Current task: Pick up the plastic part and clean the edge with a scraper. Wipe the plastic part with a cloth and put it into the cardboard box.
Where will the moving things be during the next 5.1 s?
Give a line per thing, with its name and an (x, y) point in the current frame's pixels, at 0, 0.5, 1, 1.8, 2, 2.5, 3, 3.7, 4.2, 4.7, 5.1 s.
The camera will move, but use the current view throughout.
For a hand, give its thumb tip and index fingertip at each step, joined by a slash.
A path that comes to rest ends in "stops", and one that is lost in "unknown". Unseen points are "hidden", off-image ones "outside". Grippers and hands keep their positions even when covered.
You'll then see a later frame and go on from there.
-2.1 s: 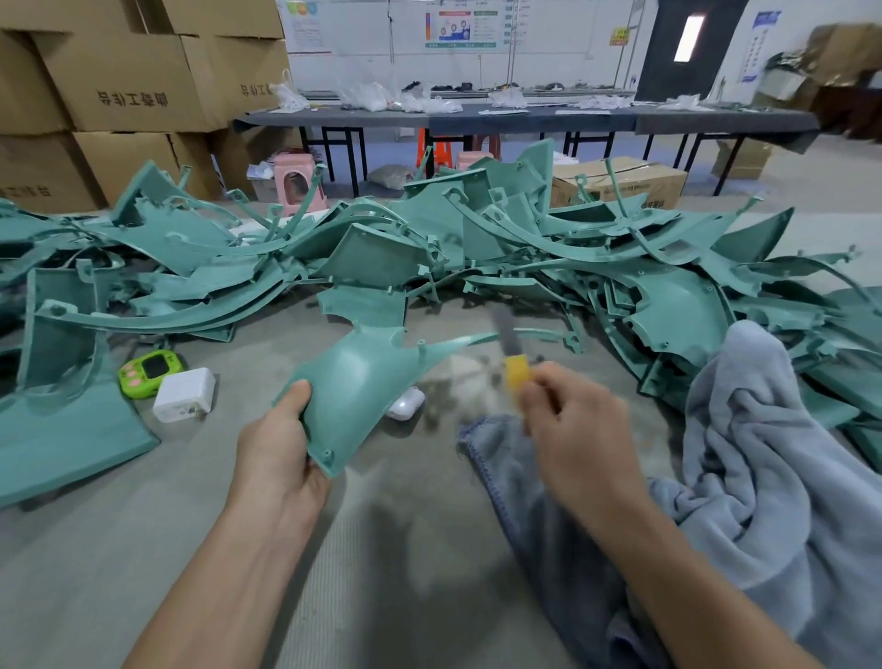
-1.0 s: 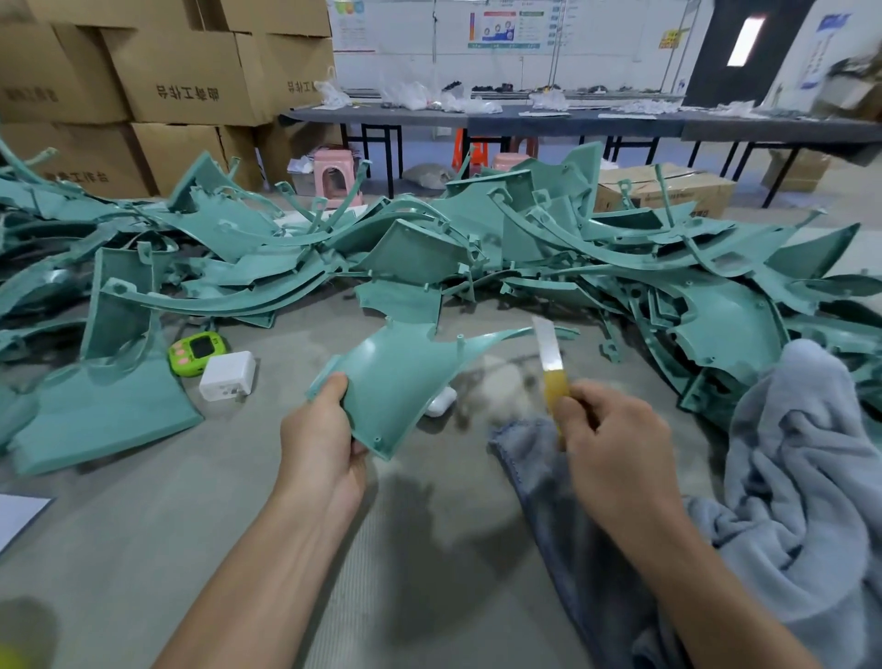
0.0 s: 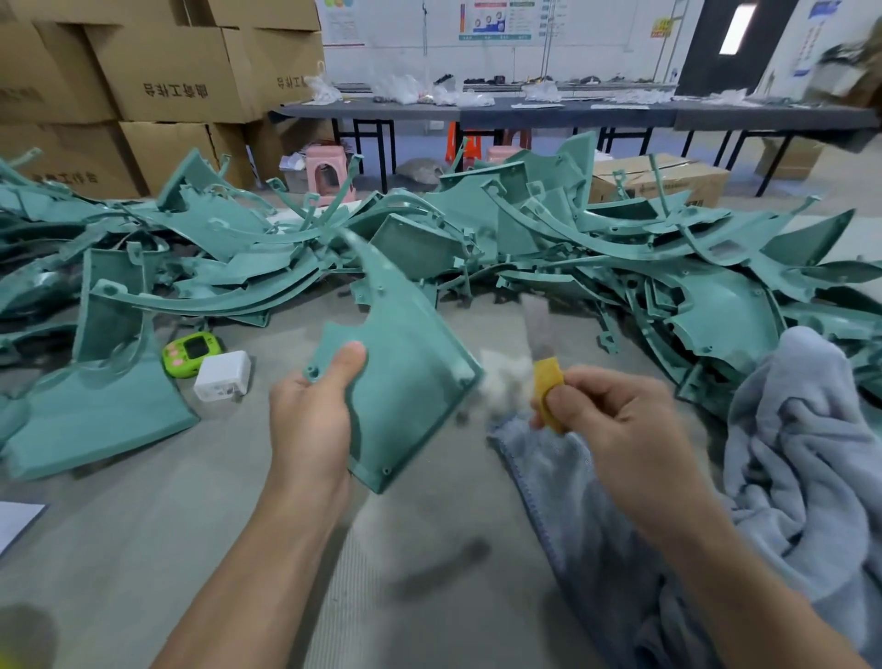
green plastic part with curved arm: (400, 375) (403, 381) (394, 387) (504, 361) (470, 362) (398, 368) (415, 341) (410, 341) (392, 394) (356, 384) (361, 390)
yellow-handled scraper: (546, 370) (437, 467) (491, 406) (524, 405) (533, 404) (557, 404) hidden hidden hidden hidden hidden
grey-blue cloth: (779, 517) (779, 517) (779, 517) (779, 517) (779, 517) (747, 519) (655, 474) (606, 450) (664, 446) (670, 435) (681, 446)
left hand: (362, 350)/(374, 362) (360, 359)/(376, 366) (357, 362)/(371, 363) (437, 414)/(481, 356) (474, 431)/(480, 365) (364, 378)/(372, 334) (413, 349)/(466, 371) (351, 353)/(412, 355) (333, 347)/(371, 353) (293, 341)/(323, 334) (297, 345)/(340, 339)
right hand: (544, 391)/(531, 407) (464, 467)/(479, 486) (509, 420)/(518, 443) (539, 376)/(516, 384) (503, 402)/(509, 443) (692, 611)/(652, 551) (424, 418)/(407, 396) (401, 414)/(389, 364) (516, 384)/(505, 357) (580, 341)/(562, 335) (512, 373)/(495, 353)

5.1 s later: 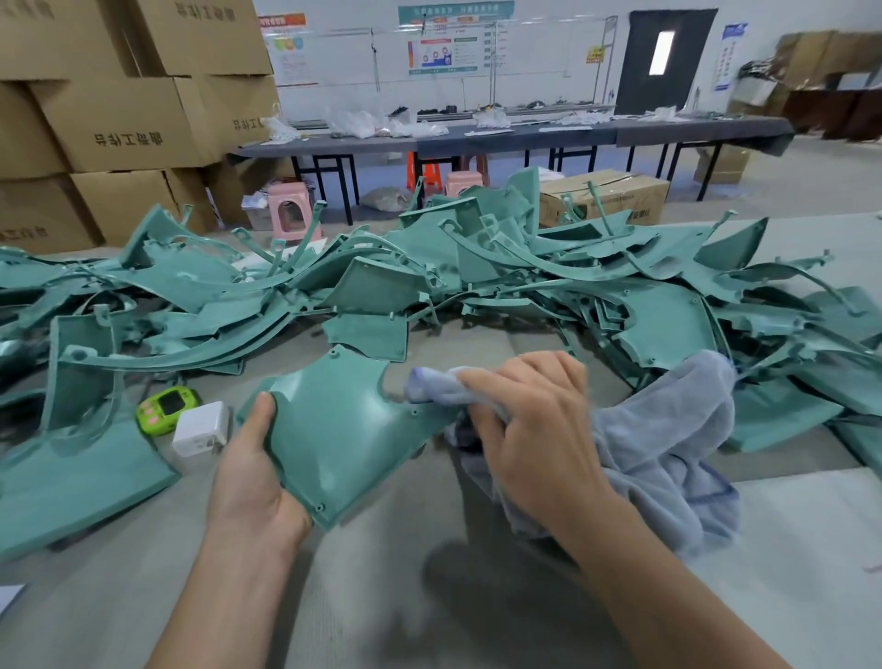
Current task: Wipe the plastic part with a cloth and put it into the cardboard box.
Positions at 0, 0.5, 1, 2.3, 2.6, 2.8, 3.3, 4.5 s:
green plastic part with curved arm: (342, 428) (356, 418) (417, 385) (395, 419) (393, 420) (392, 417) (433, 470) (387, 431)
grey-blue cloth: (634, 448) (579, 434) (582, 452) (576, 465) (583, 465) (585, 473) (560, 446) (587, 484)
left hand: (276, 391)/(317, 382) (303, 400)/(333, 394) (406, 394)/(465, 405) (382, 408)/(417, 425) (404, 437)/(421, 402) (413, 452)/(378, 369) (426, 473)/(425, 390) (368, 447)/(357, 370)
right hand: (481, 397)/(463, 380) (552, 357)/(538, 366) (458, 399)/(428, 383) (417, 444)/(380, 403) (440, 458)/(389, 391) (423, 455)/(385, 395) (414, 381)/(405, 376) (499, 370)/(512, 317)

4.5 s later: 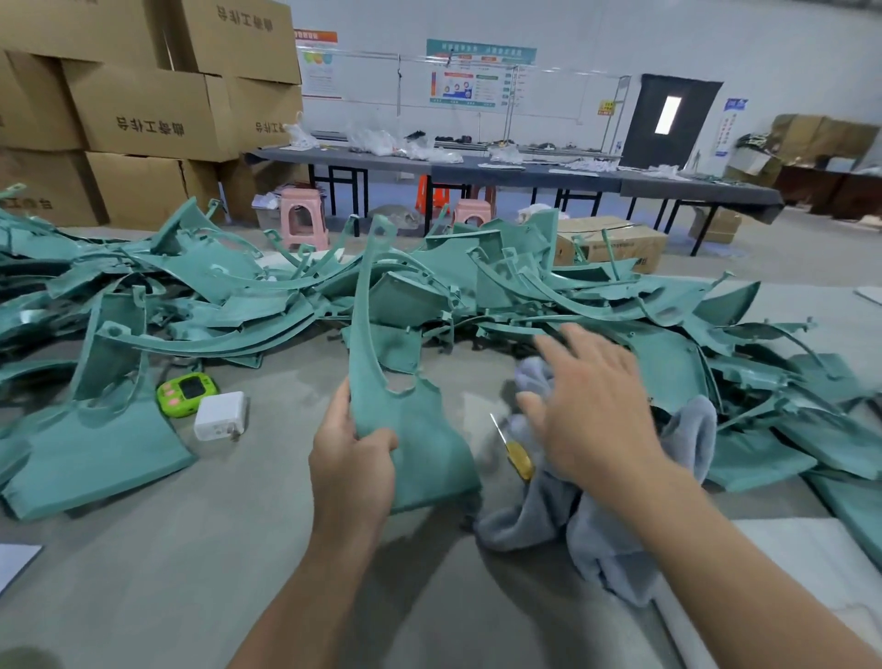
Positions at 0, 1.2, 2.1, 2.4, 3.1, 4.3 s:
green plastic part with curved arm: (409, 435) (500, 475) (499, 478) (502, 484) (509, 485) (578, 430)
grey-blue cloth: (599, 497) (660, 486) stops
left hand: (390, 448)/(388, 375) (477, 479)/(471, 397) (479, 483)/(472, 397) (482, 487)/(475, 400) (484, 492)/(478, 404) (518, 450)/(533, 411)
right hand: (517, 390)/(532, 343) (530, 398)/(524, 423) (540, 415)/(548, 429) (550, 415)/(556, 435) (555, 357)/(539, 369) (617, 430)/(595, 453)

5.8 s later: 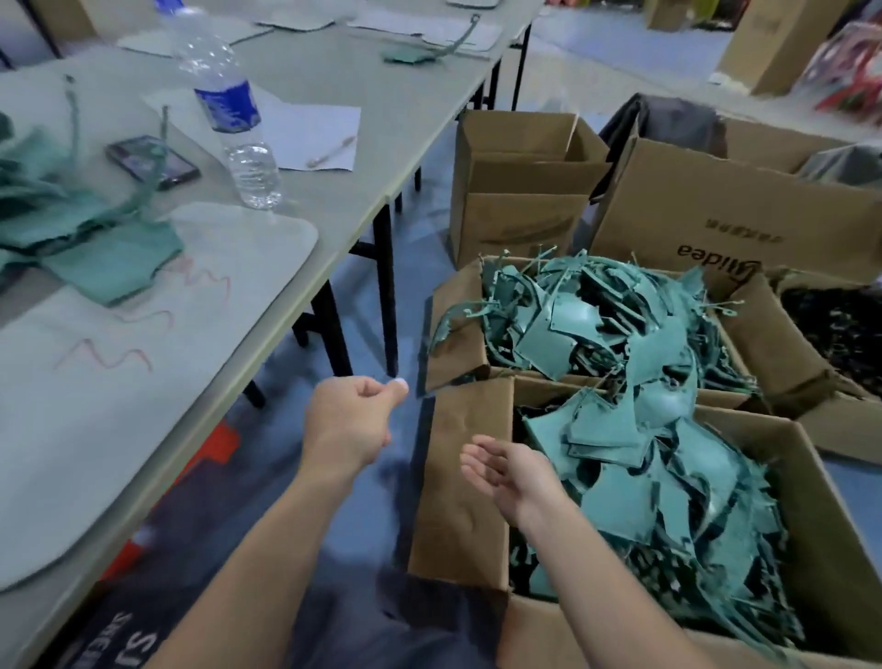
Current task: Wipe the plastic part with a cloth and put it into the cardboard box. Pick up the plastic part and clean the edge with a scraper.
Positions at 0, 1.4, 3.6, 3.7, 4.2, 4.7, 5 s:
right hand: (483, 451)/(471, 448) outside outside outside outside outside outside

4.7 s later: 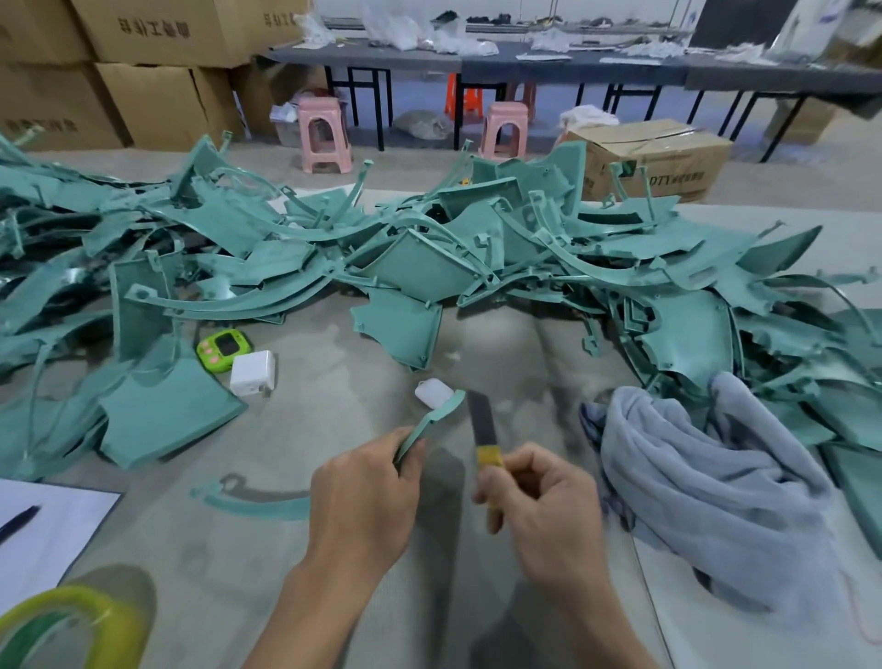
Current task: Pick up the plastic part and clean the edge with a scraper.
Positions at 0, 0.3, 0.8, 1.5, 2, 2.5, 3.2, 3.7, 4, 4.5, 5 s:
yellow-handled scraper: (487, 444) (454, 447) (476, 427) (464, 413) (485, 424) (515, 375) (495, 398) (419, 479) (440, 458) (425, 480) (490, 435)
green plastic part with curved arm: (413, 439) (410, 436) (404, 432) (398, 426) (400, 424) (435, 368) (430, 433) (429, 435) (421, 442) stops
left hand: (417, 445)/(416, 450) (412, 440)/(408, 460) (406, 436)/(397, 469) (397, 428)/(387, 460) (396, 431)/(385, 467) (431, 402)/(429, 370) (397, 452)/(407, 434) (399, 457)/(412, 450) (397, 454)/(410, 452) (401, 459)/(412, 447) (403, 457)/(411, 440)
right hand: (477, 475)/(485, 491) (453, 470)/(458, 492) (473, 442)/(481, 462) (461, 426)/(466, 445) (481, 434)/(484, 453) (493, 388)/(493, 393) (489, 407)/(496, 431) (420, 492)/(437, 513) (450, 479)/(458, 502) (434, 500)/(447, 521) (496, 445)/(504, 468)

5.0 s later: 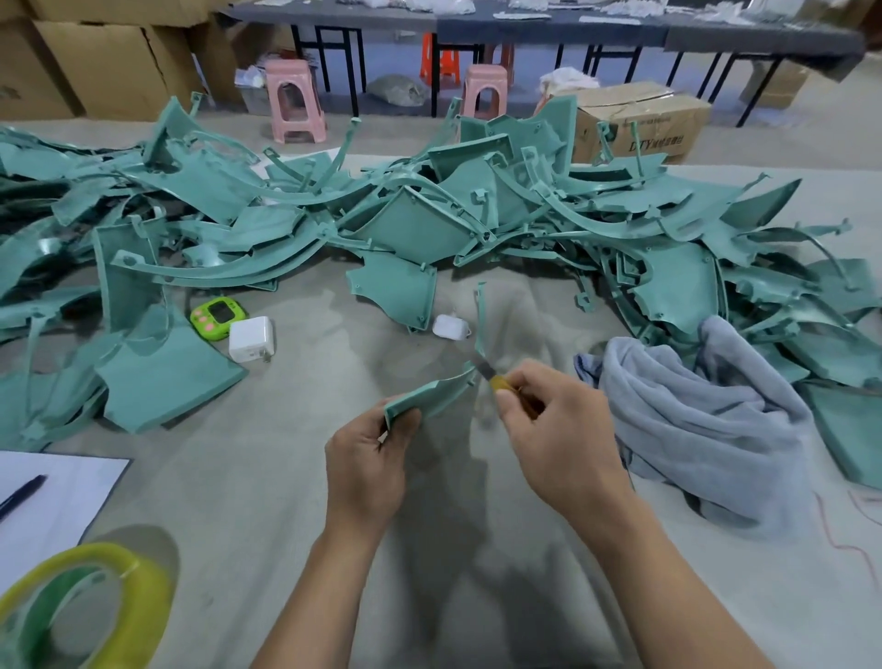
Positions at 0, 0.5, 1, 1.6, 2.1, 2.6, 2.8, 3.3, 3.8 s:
yellow-handled scraper: (496, 381) (527, 360) (514, 391) (515, 411) (507, 419) (522, 389) (527, 394) (532, 378) (578, 335)
green plastic part with curved arm: (434, 395) (443, 398) (455, 431) (439, 447) (437, 452) (440, 452) (437, 450) (438, 447) (398, 375)
left hand: (411, 408)/(419, 391) (418, 414)/(426, 395) (427, 460)/(439, 429) (416, 471)/(423, 452) (417, 473)/(421, 454) (416, 472)/(423, 456) (412, 471)/(422, 451) (413, 468)/(423, 447) (370, 390)/(385, 374)
right hand: (502, 390)/(511, 411) (531, 369)/(537, 386) (527, 389)/(522, 398) (527, 412)/(527, 425) (522, 422)/(519, 429) (539, 392)/(541, 406) (539, 393)/(545, 407) (555, 377)/(562, 401) (590, 349)/(579, 350)

